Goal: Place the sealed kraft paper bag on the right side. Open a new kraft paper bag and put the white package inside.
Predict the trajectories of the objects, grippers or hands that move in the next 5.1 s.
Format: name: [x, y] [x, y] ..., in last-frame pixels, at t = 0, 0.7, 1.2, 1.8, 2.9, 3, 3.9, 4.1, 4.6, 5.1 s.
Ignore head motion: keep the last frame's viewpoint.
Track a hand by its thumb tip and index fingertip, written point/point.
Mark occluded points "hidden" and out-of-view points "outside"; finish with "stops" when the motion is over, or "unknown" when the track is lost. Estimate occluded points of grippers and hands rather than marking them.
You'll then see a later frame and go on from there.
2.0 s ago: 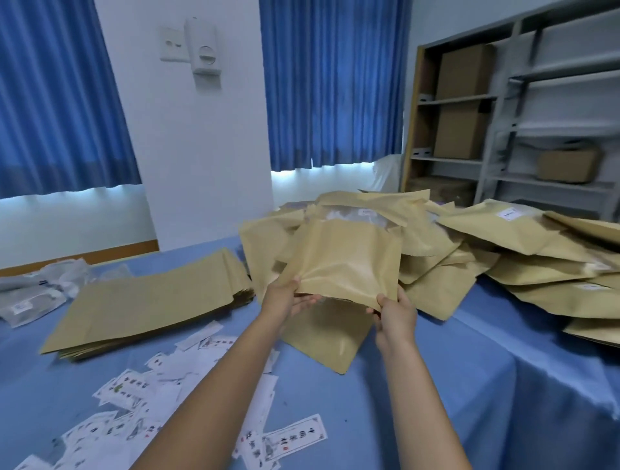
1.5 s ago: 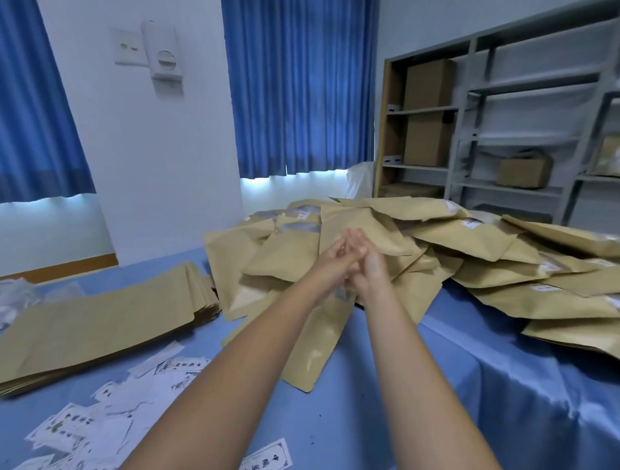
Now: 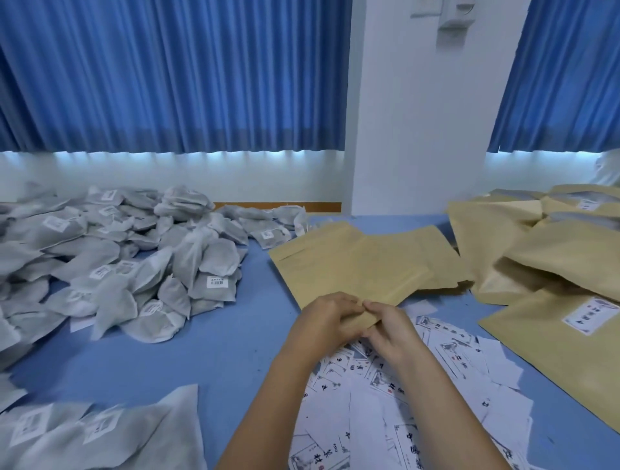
kraft paper bag with window: [344, 268] [331, 267] [342, 263] [343, 264] [353, 263] [355, 266] [387, 262] [380, 264] [355, 255] [354, 255]
white sachet package: hidden hidden hidden hidden hidden hidden [185, 326] [200, 313] [354, 305] [366, 281]
white sachet bunch: [215, 266] [215, 266] [215, 266] [215, 266] [215, 266] [215, 266] [272, 317] [267, 315] stops
left hand: [368, 329]/[365, 306] [346, 301]/[344, 305] [351, 312]/[351, 296] [332, 313]/[341, 281] [242, 253]/[210, 232] [224, 267]/[188, 236] [248, 362]/[251, 298] [229, 321]/[224, 291] [361, 305]/[360, 284] [365, 300]/[375, 261]
right hand: [360, 305]/[350, 303] [349, 305]/[348, 298] [359, 313]/[358, 313] [354, 318]/[347, 317] [367, 300]/[370, 294] [366, 303]/[371, 297] [384, 300]/[384, 296] [376, 292]/[374, 290] [361, 301]/[351, 293] [358, 295]/[354, 280]

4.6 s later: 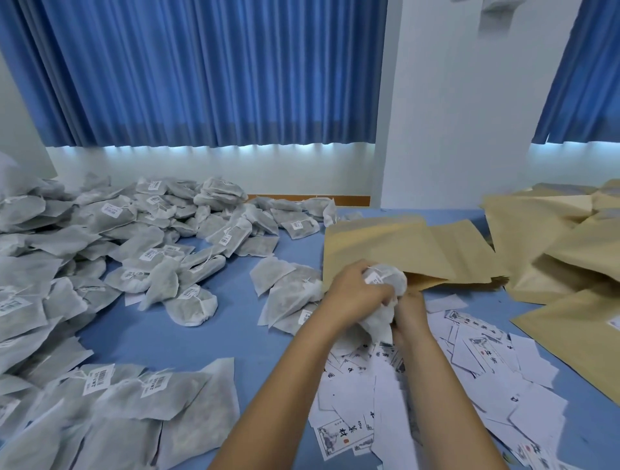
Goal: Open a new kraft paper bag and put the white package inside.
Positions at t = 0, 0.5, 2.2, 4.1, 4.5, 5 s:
kraft paper bag with window: [383, 248] [385, 248] hidden [365, 246] [415, 265] [418, 267]
white sachet package: [382, 294] [394, 271] hidden hidden hidden hidden
white sachet bunch: [295, 298] [295, 298] [332, 291] hidden [417, 264] [417, 264]
left hand: [388, 294]/[389, 274] [393, 289]/[404, 252] [346, 309]/[333, 282] [374, 247]/[346, 226] [391, 391]/[372, 357] [387, 396]/[378, 362]
right hand: [388, 291]/[379, 283] [385, 285]/[383, 270] unknown

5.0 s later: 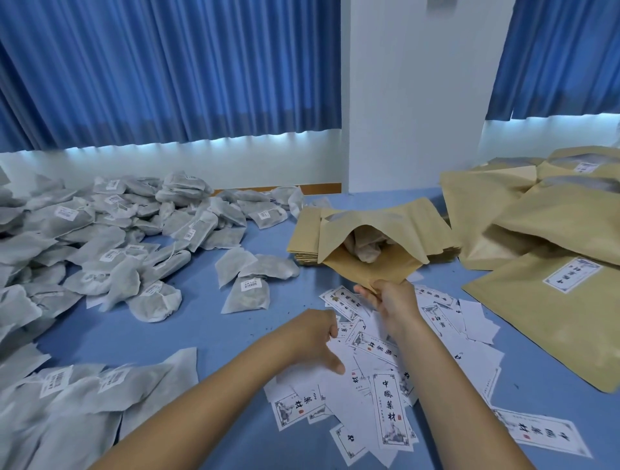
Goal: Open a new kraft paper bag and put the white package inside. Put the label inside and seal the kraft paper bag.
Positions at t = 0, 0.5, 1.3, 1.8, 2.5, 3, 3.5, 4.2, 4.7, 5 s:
kraft paper bag with window: [371, 245] [377, 244] [374, 239] [355, 238] [357, 244] [358, 246] [326, 245] [339, 245] [346, 247] [349, 247]
white printed label: [337, 349] [349, 249] [366, 266] hidden hidden hidden hidden hidden hidden hidden
left hand: [344, 368]/[335, 337] [345, 252]/[347, 259] [347, 255]/[360, 256] [367, 256]/[367, 253] [369, 263]/[368, 265] [356, 262]/[367, 276] [313, 269]/[324, 277] [306, 277]/[312, 274] [316, 280]/[323, 279] [319, 280]/[327, 279]
right hand: [369, 283]/[369, 273] [370, 286]/[369, 275] [367, 282]/[368, 268] [359, 297]/[357, 289] [369, 269]/[358, 269] [373, 270]/[362, 269] [370, 275]/[370, 282] [384, 276]/[387, 283] [380, 277]/[385, 281] [374, 280]/[381, 281]

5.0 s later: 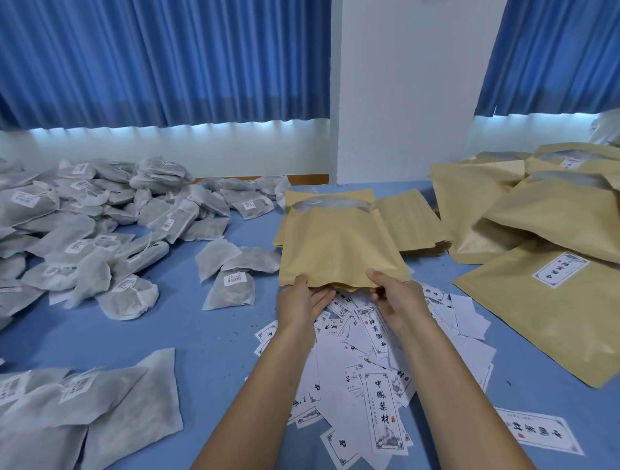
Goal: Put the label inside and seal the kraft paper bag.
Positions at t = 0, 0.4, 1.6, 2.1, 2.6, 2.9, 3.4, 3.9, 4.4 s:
kraft paper bag with window: [340, 240] [342, 243] [347, 244] [358, 245] [363, 244] [357, 244] [343, 241] [340, 245] [323, 241]
left hand: [308, 274]/[317, 274] [322, 270]/[322, 273] [333, 282]/[329, 282] [333, 283]/[332, 290] [322, 279]/[329, 294] [312, 272]/[320, 284] [298, 268]/[305, 276] [321, 272]/[312, 271] [285, 281]/[301, 277]
right hand: [365, 274]/[373, 275] [360, 273]/[369, 266] [346, 281]/[352, 278] [342, 284]/[348, 286] [335, 285]/[340, 288] [343, 282]/[345, 283] [361, 273]/[369, 265] [337, 278]/[343, 275] [371, 271]/[369, 278]

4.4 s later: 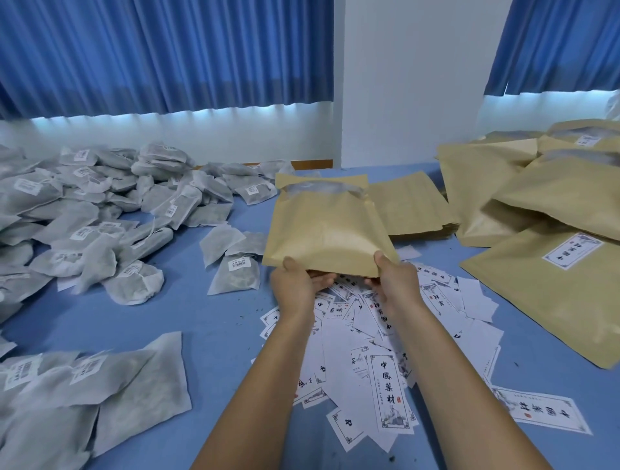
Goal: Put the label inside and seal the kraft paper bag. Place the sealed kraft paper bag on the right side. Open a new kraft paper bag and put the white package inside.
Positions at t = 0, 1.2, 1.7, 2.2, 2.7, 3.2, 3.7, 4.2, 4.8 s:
kraft paper bag with window: [327, 226] outside [609, 130] stops
kraft paper bag with sticker: [407, 204] [407, 204] [407, 204] [379, 200] [348, 199] [313, 210] [306, 217] [300, 205] [315, 206]
left hand: [289, 264]/[305, 260] outside [598, 194]/[594, 180] [385, 238]/[392, 233] [345, 272]/[342, 251] [321, 276]/[325, 261] [321, 259]/[326, 257] [307, 250]/[307, 234] [277, 227]/[285, 209]
right hand: [377, 254]/[374, 262] outside [577, 192]/[558, 187] [459, 230]/[444, 244] [349, 248]/[338, 244] [327, 257]/[319, 251] [331, 259]/[320, 253] [334, 268]/[321, 266] [367, 262]/[354, 242]

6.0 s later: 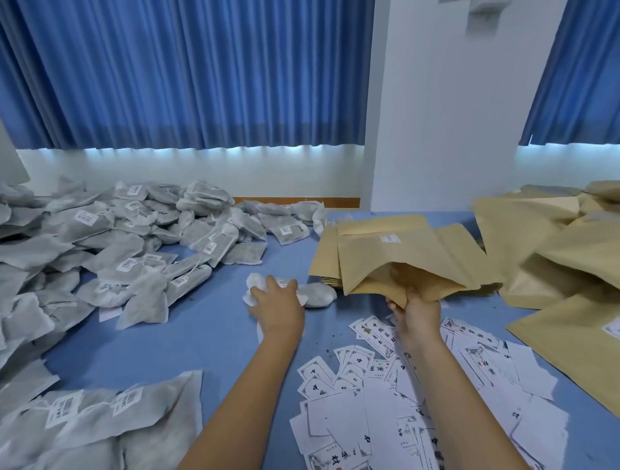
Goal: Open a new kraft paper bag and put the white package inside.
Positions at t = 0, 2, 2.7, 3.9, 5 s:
kraft paper bag with sticker: [402, 257] [355, 256] [306, 255] [320, 248] [423, 273]
white sachet bunch: [281, 293] [369, 262] hidden hidden hidden
left hand: [292, 305]/[293, 284] [362, 238]/[361, 248] [313, 246]/[310, 238] [322, 252]/[326, 239] [423, 338]/[426, 340]
right hand: [407, 288]/[400, 285] [356, 304]/[348, 287] [319, 284]/[310, 268] [330, 266]/[319, 260] [423, 312]/[415, 305]

